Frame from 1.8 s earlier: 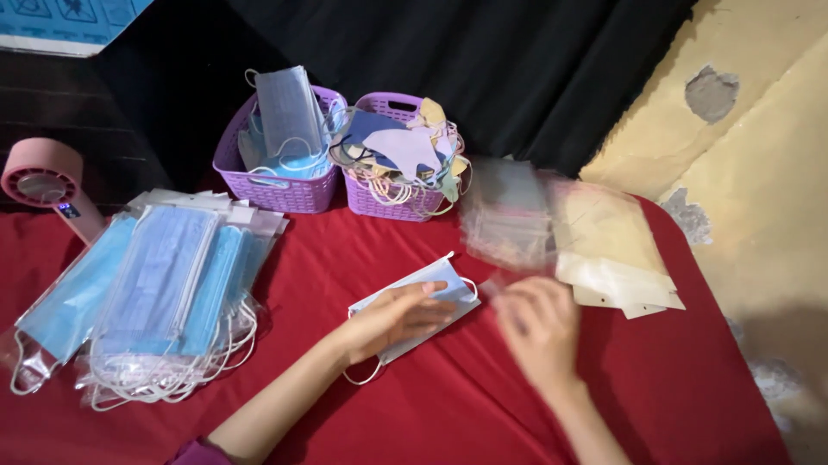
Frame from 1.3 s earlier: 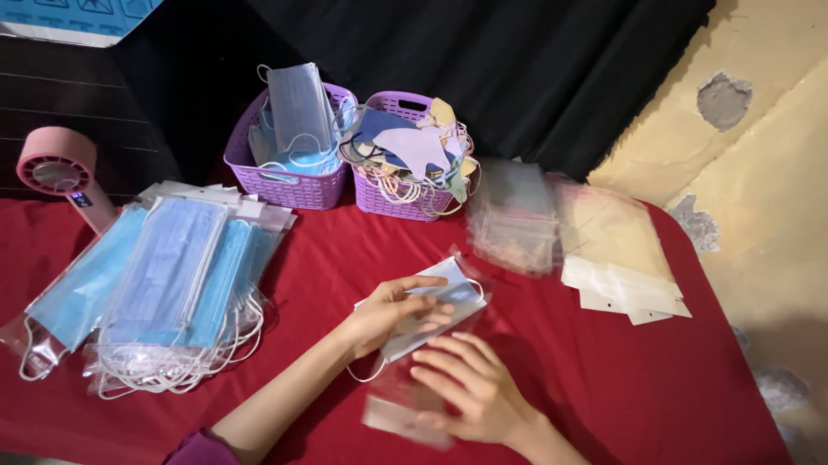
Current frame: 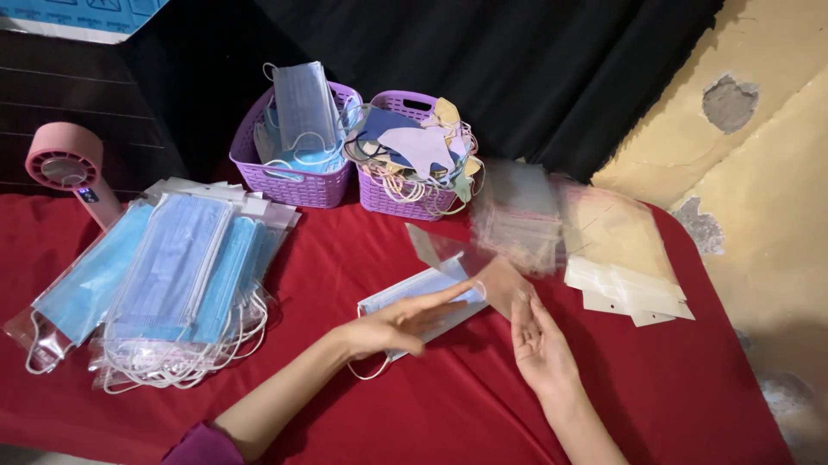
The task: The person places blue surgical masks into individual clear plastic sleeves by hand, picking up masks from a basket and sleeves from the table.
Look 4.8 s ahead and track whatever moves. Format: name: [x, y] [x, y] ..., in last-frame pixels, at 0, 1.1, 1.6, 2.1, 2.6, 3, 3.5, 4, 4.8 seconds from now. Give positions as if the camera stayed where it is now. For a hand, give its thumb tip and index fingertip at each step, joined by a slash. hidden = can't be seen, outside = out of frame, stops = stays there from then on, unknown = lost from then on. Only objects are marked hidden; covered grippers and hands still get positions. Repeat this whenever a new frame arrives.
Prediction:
blue surgical mask: [420, 300] [435, 343] [448, 334] [463, 327] [479, 325] [476, 325] [491, 325] [466, 318] [448, 291]
clear plastic sleeve: [476, 269] [378, 241] [395, 249] [394, 253] [411, 260] [416, 260] [422, 267] [430, 275] [437, 282]
left hand: [423, 354]/[473, 286] [369, 229]/[362, 195] [387, 242]/[387, 208] [394, 253]/[395, 212] [403, 263]/[406, 218] [421, 283]/[420, 225] [420, 288]/[422, 230] [438, 306]/[441, 250] [442, 306]/[442, 276]
right hand: [535, 301]/[529, 291] [481, 356]/[471, 361] [476, 327]/[477, 316] [496, 317]/[493, 312] [507, 312]/[496, 313] [506, 313]/[497, 311] [514, 307]/[514, 310] [502, 310]/[493, 308] [486, 318]/[487, 312]

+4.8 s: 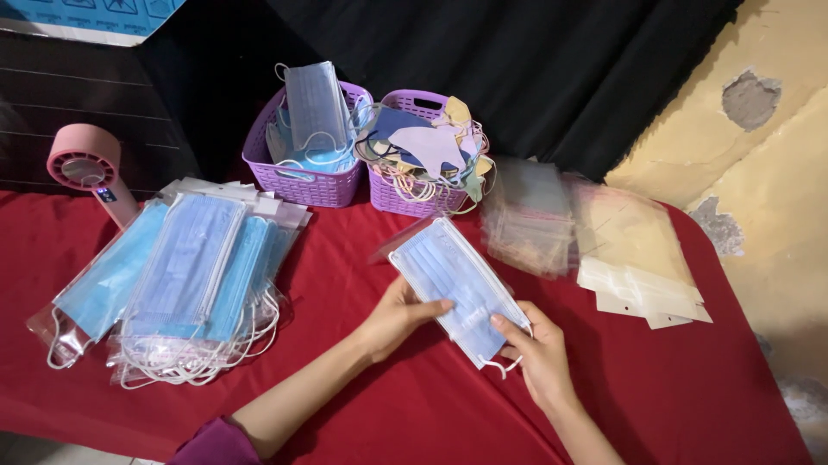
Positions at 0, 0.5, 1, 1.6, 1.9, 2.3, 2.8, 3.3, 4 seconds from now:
blue surgical mask: [457, 291] [445, 278] [444, 283] [442, 280] [338, 255] [159, 259] [176, 276] [222, 249] [222, 249]
clear plastic sleeve: [446, 282] [442, 274] [440, 279] [438, 277] [336, 251] [156, 255] [175, 273] [222, 248] [222, 248]
left hand: [451, 306]/[451, 275] [457, 316]/[457, 285] [442, 291]/[447, 277] [451, 307]/[451, 294] [341, 292]/[315, 228] [135, 253]/[69, 189] [281, 229]/[250, 198] [276, 158]/[264, 156] [299, 145]/[293, 147]
right hand: [496, 318]/[496, 311] [487, 323]/[485, 328] [484, 326]/[489, 339] [484, 324]/[496, 339] [470, 334]/[466, 321] [457, 347]/[453, 318] [458, 348]/[452, 318] [458, 347]/[451, 318] [521, 293]/[523, 274]

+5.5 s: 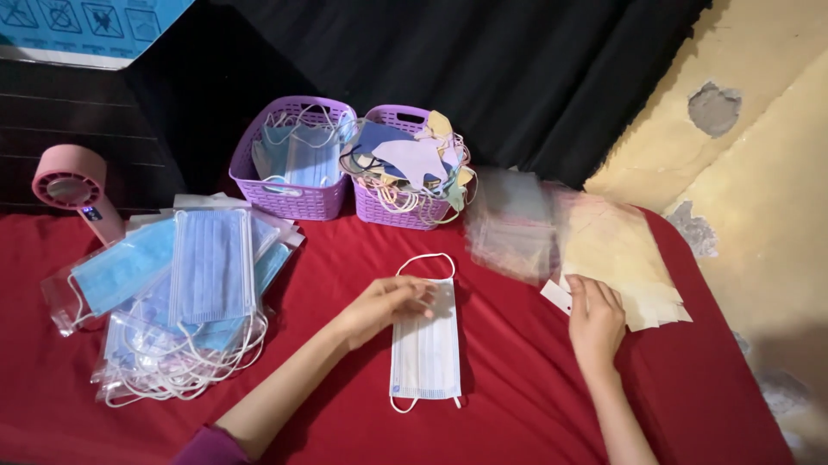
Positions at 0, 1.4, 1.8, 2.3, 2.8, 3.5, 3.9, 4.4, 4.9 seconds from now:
blue surgical mask: [426, 340] [426, 340] [426, 340] [426, 340] [426, 340] [426, 340] [438, 309] [472, 299] [476, 318]
clear plastic sleeve: [589, 256] [400, 386] [403, 375] [444, 348] [454, 310] [396, 276] [388, 256] stops
left hand: [422, 290]/[436, 290] [440, 349]/[437, 364] [438, 357]/[421, 351] [408, 357]/[418, 344] [377, 279]/[400, 281] [401, 273]/[405, 250] [386, 258]/[384, 228] [371, 245]/[370, 212] [382, 257]/[387, 221]
right hand: [575, 283]/[571, 281] [471, 333]/[462, 330] [466, 338]/[462, 326] [506, 317]/[509, 315] [522, 307]/[522, 308] [443, 359]/[442, 323] [423, 370]/[420, 359] [507, 309]/[499, 298] [516, 313]/[506, 308]

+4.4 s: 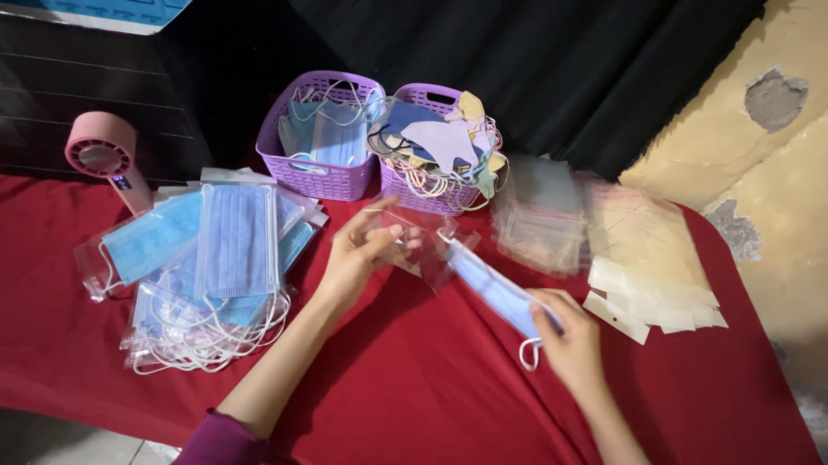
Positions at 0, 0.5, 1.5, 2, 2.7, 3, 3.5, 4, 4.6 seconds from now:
blue surgical mask: [498, 292] [501, 312] [509, 313] [516, 316] [517, 310] [519, 308] [520, 306] [513, 309] [512, 312]
clear plastic sleeve: [417, 243] [421, 245] [428, 248] [431, 255] [433, 259] [434, 257] [429, 258] [431, 259] [434, 263]
left hand: [398, 232]/[398, 197] [409, 245]/[415, 207] [420, 261]/[415, 205] [427, 284]/[441, 228] [433, 283]/[442, 206] [427, 290]/[428, 210] [440, 302]/[427, 204] [442, 305]/[434, 214] [440, 309]/[437, 214]
right hand: [535, 305]/[526, 293] [544, 310]/[533, 304] [549, 307]/[538, 304] [555, 308]/[545, 307] [546, 306]/[538, 297] [550, 305]/[541, 295] [546, 303]/[543, 292] [540, 305]/[535, 298] [542, 308]/[535, 298]

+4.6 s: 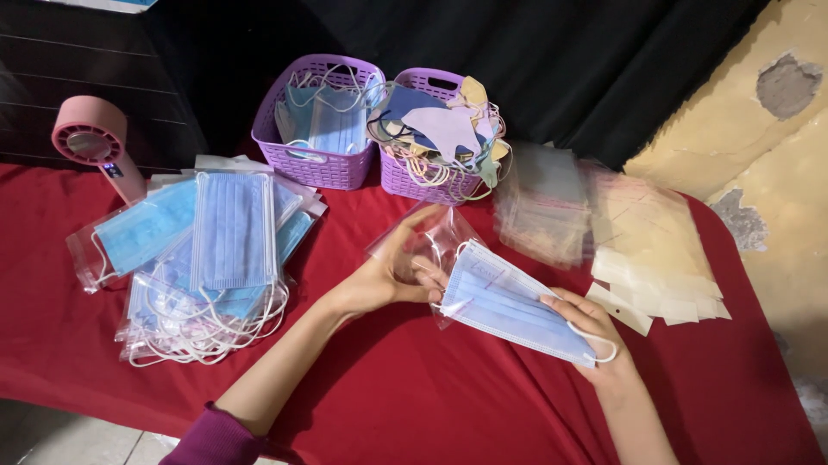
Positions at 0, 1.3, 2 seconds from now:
clear plastic sleeve: [436, 254] [442, 267] [442, 272]
left hand: [442, 301]/[439, 204] [465, 314]/[456, 240] [469, 326]/[460, 240]
right hand: [546, 299]/[538, 289] [492, 320]/[489, 311] [488, 320]/[491, 312]

